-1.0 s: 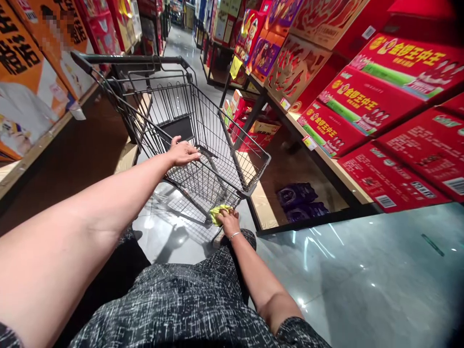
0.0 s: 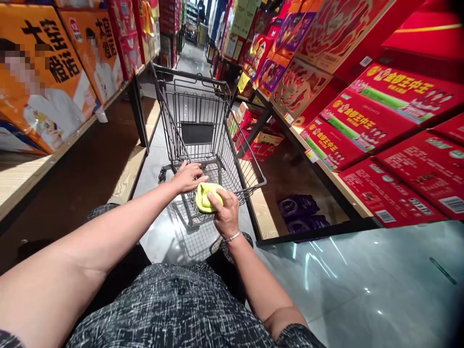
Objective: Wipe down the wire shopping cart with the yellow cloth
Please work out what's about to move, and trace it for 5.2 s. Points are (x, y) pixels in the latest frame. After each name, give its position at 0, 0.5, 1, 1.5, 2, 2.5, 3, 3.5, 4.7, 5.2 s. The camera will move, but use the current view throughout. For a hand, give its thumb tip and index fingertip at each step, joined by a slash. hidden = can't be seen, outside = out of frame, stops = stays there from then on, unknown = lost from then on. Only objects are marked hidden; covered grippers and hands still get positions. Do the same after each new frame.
wire shopping cart: (204, 147) (203, 153) (201, 155) (200, 154) (197, 154) (193, 152) (193, 153) (191, 155) (187, 154) (183, 152)
yellow cloth: (209, 197) (251, 185) (186, 208) (181, 207) (186, 219) (189, 210) (187, 198) (219, 191) (206, 179) (168, 202)
left hand: (207, 179)/(201, 182) (196, 180)/(198, 180) (183, 175)/(187, 194) (171, 180)/(176, 181) (182, 189)/(176, 190) (178, 188)/(180, 184) (180, 186)/(177, 190) (178, 186)/(181, 182) (175, 182)/(180, 187) (160, 178)/(164, 191)
right hand: (216, 208)/(207, 198) (254, 202)/(252, 184) (190, 215)/(182, 213) (186, 212)/(178, 208) (188, 226)/(180, 223) (192, 217)/(185, 212) (193, 206)/(181, 200) (225, 205)/(217, 190) (209, 190)/(207, 175) (178, 208)/(168, 204)

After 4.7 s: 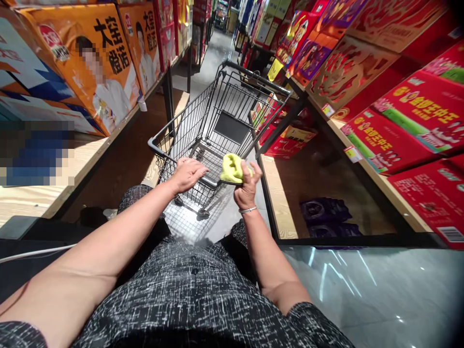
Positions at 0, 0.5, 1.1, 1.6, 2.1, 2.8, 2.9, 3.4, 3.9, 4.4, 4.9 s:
wire shopping cart: (218, 143) (213, 140) (212, 137) (210, 135) (214, 138) (226, 143) (227, 143) (230, 143) (231, 142) (230, 142) (228, 139)
yellow cloth: (233, 169) (195, 187) (196, 187) (224, 164) (215, 163) (210, 169) (205, 172) (205, 185) (204, 192) (230, 154) (227, 152)
left hand: (204, 169)/(208, 174) (191, 163)/(193, 176) (188, 169)/(180, 172) (188, 169)/(180, 172) (194, 171)/(186, 175) (191, 164)/(182, 167) (191, 164)/(183, 168) (183, 161)/(186, 163) (201, 165)/(202, 157) (197, 168)/(196, 160) (181, 160)/(182, 156)
right hand: (235, 180)/(234, 165) (204, 193)/(196, 189) (201, 197)/(195, 188) (221, 166)/(222, 156) (218, 162)/(218, 159) (215, 172)/(210, 162) (207, 179)/(201, 171) (213, 187)/(206, 181) (209, 192)/(202, 190) (236, 161)/(232, 147) (239, 156)/(232, 149)

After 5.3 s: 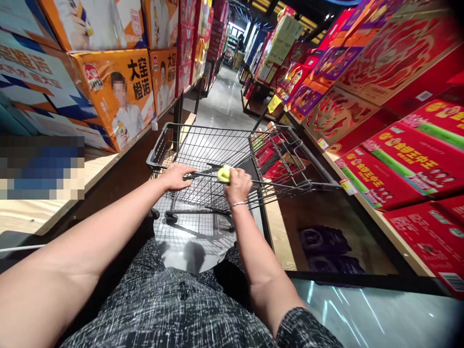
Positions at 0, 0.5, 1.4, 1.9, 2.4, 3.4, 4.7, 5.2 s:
yellow cloth: (225, 174) (197, 176) (206, 199) (248, 187) (215, 209) (242, 178) (231, 205) (222, 213)
left hand: (189, 181)/(196, 173) (187, 169)/(193, 172) (189, 181)/(196, 175) (189, 180)/(194, 175) (189, 180)/(194, 175) (199, 189)/(208, 175) (213, 183)/(218, 175) (212, 183)/(217, 174)
right hand: (231, 182)/(229, 170) (191, 185)/(185, 179) (208, 206)/(204, 205) (251, 189)/(248, 182) (217, 213)/(212, 213) (254, 185)/(247, 176) (237, 209)/(231, 204) (232, 221)/(226, 212)

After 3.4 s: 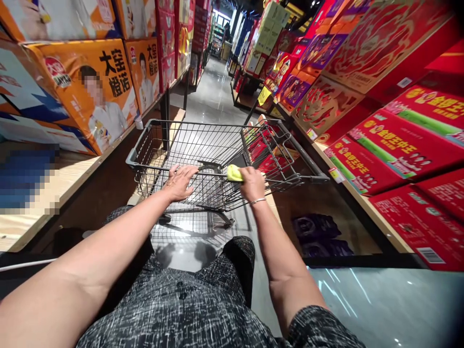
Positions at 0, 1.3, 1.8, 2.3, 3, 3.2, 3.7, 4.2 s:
yellow cloth: (234, 173) (225, 201) (217, 210) (277, 182) (295, 187) (312, 182) (295, 179) (285, 194)
left hand: (191, 187)/(199, 172) (205, 181)/(209, 172) (204, 181)/(208, 171) (205, 181)/(209, 171) (205, 180)/(208, 171) (205, 180)/(209, 171) (209, 180)/(211, 173) (208, 169)/(204, 164)
right hand: (246, 180)/(239, 172) (231, 205)/(225, 200) (227, 217)/(220, 208) (274, 192)/(277, 177) (301, 196)/(298, 183) (316, 196)/(320, 179) (307, 185)/(299, 179) (303, 211)/(288, 191)

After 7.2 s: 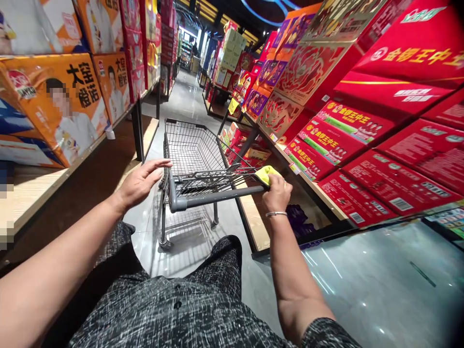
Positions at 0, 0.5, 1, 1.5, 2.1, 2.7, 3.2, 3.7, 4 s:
wire shopping cart: (199, 166) (202, 163) (194, 162) (184, 154) (183, 157) (186, 160) (191, 166) (196, 174) (193, 171)
yellow cloth: (265, 175) (186, 194) (254, 183) (216, 187) (217, 172) (214, 176) (194, 178) (168, 171) (197, 180)
left hand: (164, 171)/(171, 161) (182, 194)/(185, 163) (151, 163)/(152, 158) (204, 195)/(207, 176) (227, 200)/(219, 184) (206, 200)/(212, 188) (157, 180)/(161, 177) (154, 154)/(145, 156) (151, 154)/(142, 157)
right hand: (273, 190)/(269, 174) (194, 205)/(180, 193) (267, 191)/(258, 183) (230, 199)/(214, 188) (222, 174)/(213, 170) (221, 180)/(213, 177) (205, 185)/(195, 178) (177, 178)/(165, 168) (200, 184)/(193, 182)

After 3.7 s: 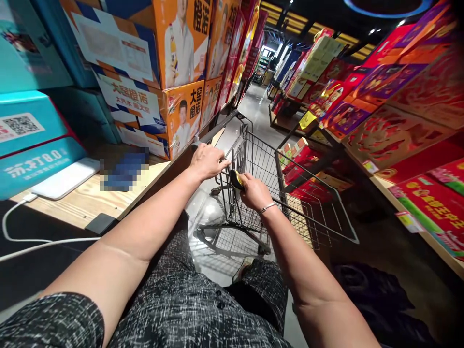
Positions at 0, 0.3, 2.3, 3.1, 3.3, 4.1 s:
wire shopping cart: (265, 191) (263, 187) (254, 181) (252, 182) (253, 183) (250, 187)
yellow cloth: (236, 180) (261, 196) (232, 174) (244, 143) (240, 177) (250, 179)
left hand: (231, 163)/(222, 163) (229, 162)/(220, 163) (224, 147)/(204, 123) (217, 148)/(206, 121) (216, 148)/(206, 120) (221, 140)/(210, 119)
right hand: (244, 190)/(235, 177) (265, 202)/(257, 197) (234, 176)/(233, 172) (246, 156)/(243, 145) (245, 183)/(239, 177) (248, 185)/(247, 177)

